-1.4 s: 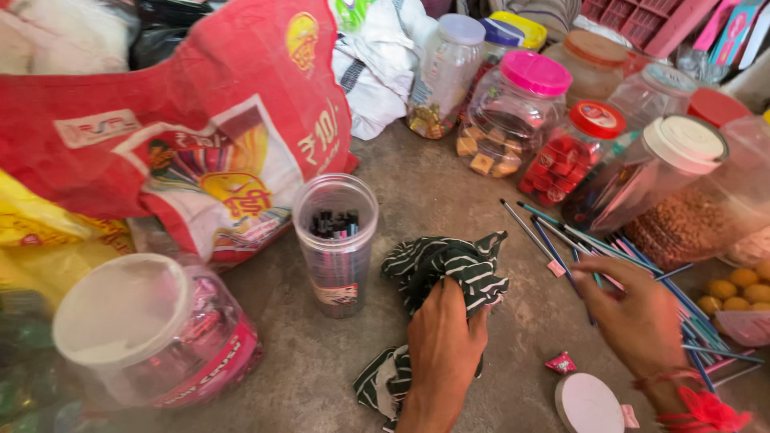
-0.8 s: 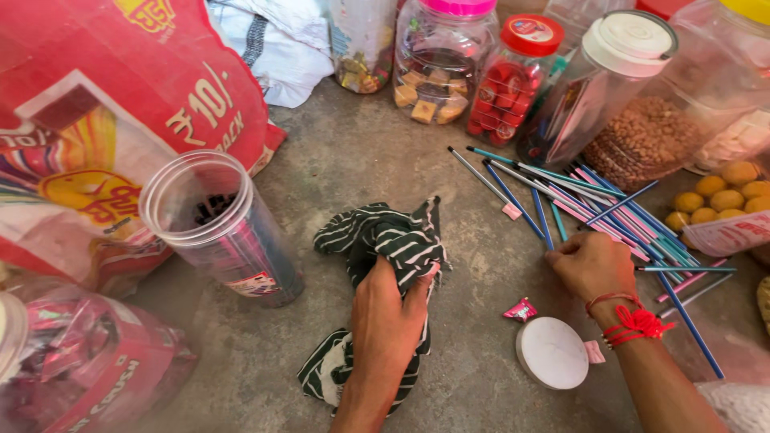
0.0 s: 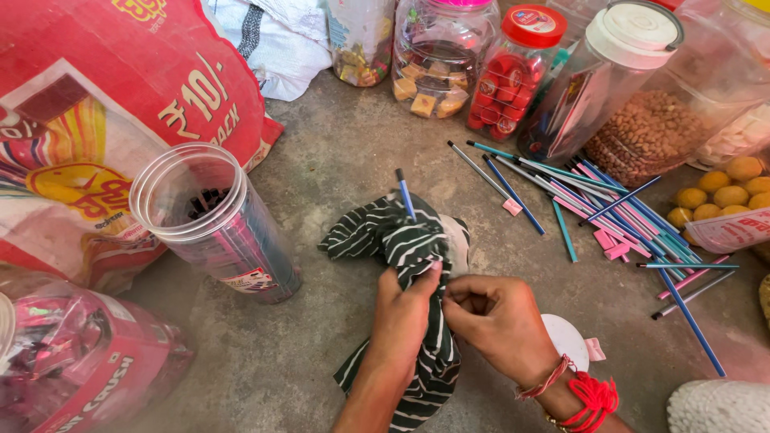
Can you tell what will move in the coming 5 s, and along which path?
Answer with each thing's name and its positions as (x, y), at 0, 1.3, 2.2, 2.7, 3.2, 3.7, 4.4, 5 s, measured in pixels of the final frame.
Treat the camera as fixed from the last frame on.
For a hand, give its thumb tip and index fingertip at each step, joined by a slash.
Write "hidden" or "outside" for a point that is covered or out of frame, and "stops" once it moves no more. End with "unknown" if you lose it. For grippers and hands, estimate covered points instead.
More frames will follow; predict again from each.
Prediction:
dark green striped cloth: (409, 271) (437, 276) (400, 259) (387, 254) (377, 254) (403, 259) (416, 271) (400, 261)
blue pencil: (415, 235) (496, 254) (518, 136) (192, 134) (136, 143) hidden hidden hidden
teal pencil: (562, 226) (562, 226) (562, 226) hidden hidden hidden (561, 222) (410, 235)
left hand: (435, 261)/(433, 260) (476, 292)/(476, 293) (383, 230)/(394, 219) (390, 233)/(411, 215) (390, 233)/(416, 216) (398, 240)/(424, 234) (404, 254)/(422, 251) (426, 263)/(431, 258)
right hand: (445, 303)/(440, 302) (507, 246)/(495, 256) (595, 149)/(589, 138) (190, 93)/(200, 87) (67, 82)/(119, 104) (366, 190)/(379, 159) (568, 261)/(571, 250) (435, 296)/(430, 282)

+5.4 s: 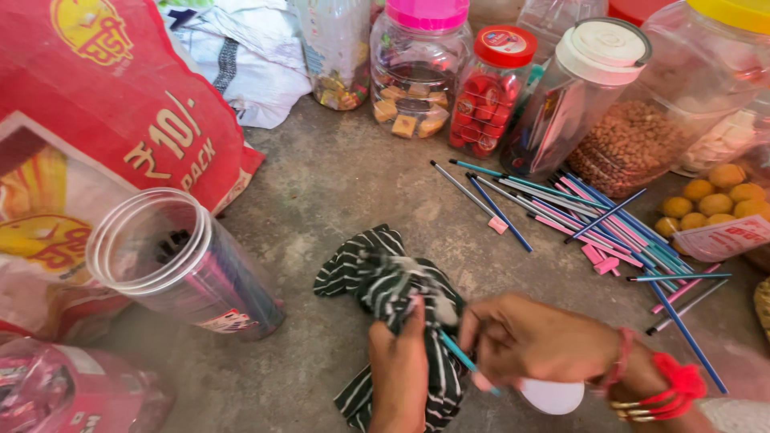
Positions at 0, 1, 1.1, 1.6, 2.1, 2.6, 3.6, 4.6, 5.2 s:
dark green striped cloth: (403, 307) (426, 310) (427, 311) (403, 310) (392, 314) (386, 371) (411, 327) (399, 333) (413, 332)
teal pencil: (448, 343) (480, 282) (496, 289) (539, 228) (152, 170) hidden hidden hidden hidden
blue pencil: (499, 213) (499, 213) (499, 213) (499, 213) (499, 213) (499, 213) (509, 232) (449, 272) (448, 297)
left hand: (408, 296)/(416, 304) (468, 334)/(471, 326) (467, 337)/(469, 326) (408, 285)/(411, 280) (376, 282)/(389, 285) (372, 283)/(393, 268) (407, 291)/(410, 289) (369, 286)/(391, 278) (434, 311)/(444, 315)
right hand: (484, 380)/(468, 360) (488, 267)/(473, 272) (548, 241)/(527, 237) (612, 216)/(617, 203) (204, 83)/(251, 59) (142, 229)/(163, 209) (519, 257)/(519, 257) (478, 304)/(471, 297) (458, 286)/(450, 290)

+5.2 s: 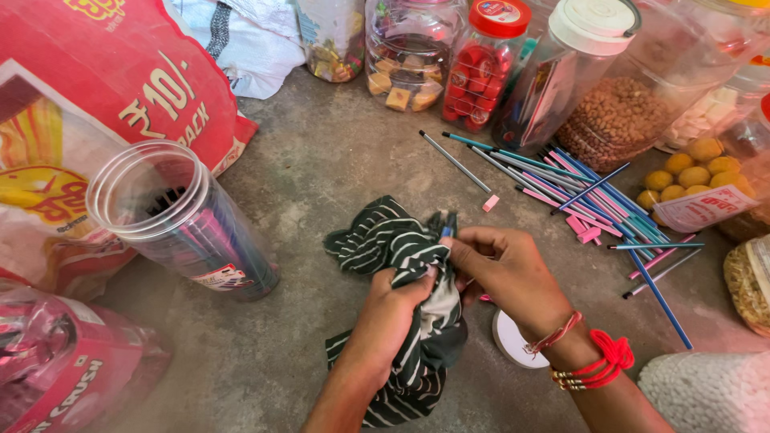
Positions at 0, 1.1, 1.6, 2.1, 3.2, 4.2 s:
dark green striped cloth: (407, 289) (419, 296) (425, 297) (421, 297) (411, 297) (385, 297)
blue pencil: (442, 255) (458, 263) (466, 264) (481, 254) (549, 197) hidden
left hand: (427, 269)/(437, 274) (445, 285)/(450, 295) (447, 289)/(446, 291) (452, 293)/(456, 299) (421, 266)/(423, 269) (370, 279)/(386, 276)
right hand: (451, 244)/(443, 249) (478, 241)/(468, 226) (482, 237)/(486, 248) (516, 225)/(500, 216) (615, 179)/(616, 181) (284, 174)/(298, 172)

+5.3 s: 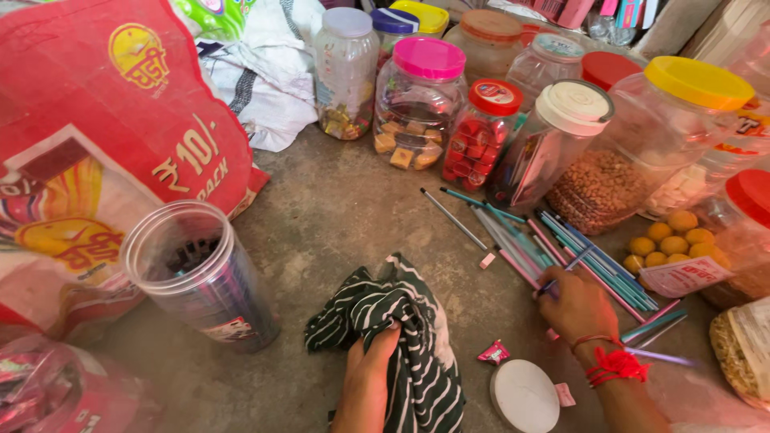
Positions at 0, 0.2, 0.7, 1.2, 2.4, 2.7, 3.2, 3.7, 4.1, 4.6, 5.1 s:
dark green striped cloth: (399, 337) (401, 339) (404, 336) (381, 338) (415, 348) (421, 349) (422, 348) (398, 355) (386, 354) (359, 335) (321, 352)
blue pencil: (563, 272) (557, 273) (515, 260) (384, 343) (466, 338) (481, 337) (560, 296) (466, 297) (403, 308) (362, 174) (91, 282)
left hand: (388, 322)/(398, 317) (390, 327)/(403, 320) (399, 325)/(404, 328) (378, 333)/(389, 336) (451, 367)/(454, 354) (456, 371)/(455, 361) (437, 358)/(436, 345) (402, 332)/(408, 330) (402, 334)/(404, 325) (377, 322)/(375, 318) (379, 332)/(375, 318)
right hand: (536, 295)/(538, 281) (542, 299)/(537, 285) (536, 329)/(521, 306) (428, 401)/(435, 388) (467, 332)/(457, 341) (500, 311)/(500, 335) (608, 294)/(600, 294) (476, 353)/(477, 327) (444, 337)/(443, 308) (389, 125)/(399, 99) (79, 232)/(81, 208)

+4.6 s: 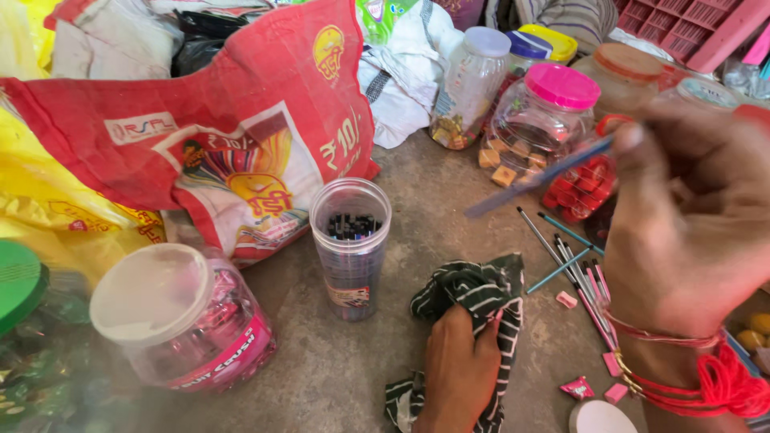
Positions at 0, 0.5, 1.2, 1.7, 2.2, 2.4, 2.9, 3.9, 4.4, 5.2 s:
dark green striped cloth: (475, 319) (435, 325) (475, 334) (483, 339) (491, 343) (491, 342) (496, 353) (512, 370) (494, 353) (514, 353)
blue pencil: (547, 173) (349, 211) hidden hidden hidden hidden hidden hidden hidden hidden
pink pencil: hidden hidden (589, 322) (589, 326) (557, 312) (504, 349) (487, 405) outside (516, 404) (563, 347)
left hand: (497, 310)/(491, 307) (499, 319)/(491, 308) (497, 317)/(488, 316) (499, 319)/(493, 322) (496, 323)/(495, 330) (518, 339)/(521, 346) (493, 319)/(501, 322) (522, 346)/(529, 360) (492, 323)/(499, 327) (549, 375)/(546, 369)
right hand: (628, 133)/(645, 113) (337, 172)/(344, 155) (626, 382)/(634, 369) (602, 364)/(619, 357) (569, 354)/(561, 358) (516, 392)/(520, 397) (557, 383)/(549, 388) (539, 354)/(538, 351) (514, 362)/(519, 350) (578, 334)/(577, 306)

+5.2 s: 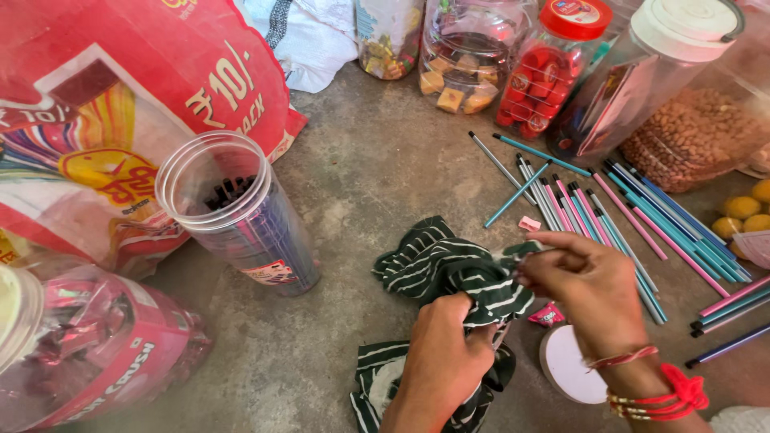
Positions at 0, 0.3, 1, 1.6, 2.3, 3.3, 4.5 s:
dark green striped cloth: (457, 301) (464, 290) (459, 297) (483, 331) (463, 330) (431, 368) (449, 326)
pink pencil: (517, 279) (551, 260) (543, 280) (561, 307) (515, 253) (205, 140) hidden
left hand: (496, 318)/(494, 310) (506, 317)/(510, 298) (494, 320)/(491, 307) (501, 342)/(511, 341) (475, 296)/(486, 301) (458, 283)/(462, 281) (464, 296)/(459, 296)
right hand: (530, 263)/(528, 232) (580, 235)/(583, 219) (573, 255)/(557, 260) (576, 268)/(562, 258) (556, 248)/(528, 243) (140, 67)/(170, 4) (615, 294)/(625, 289)

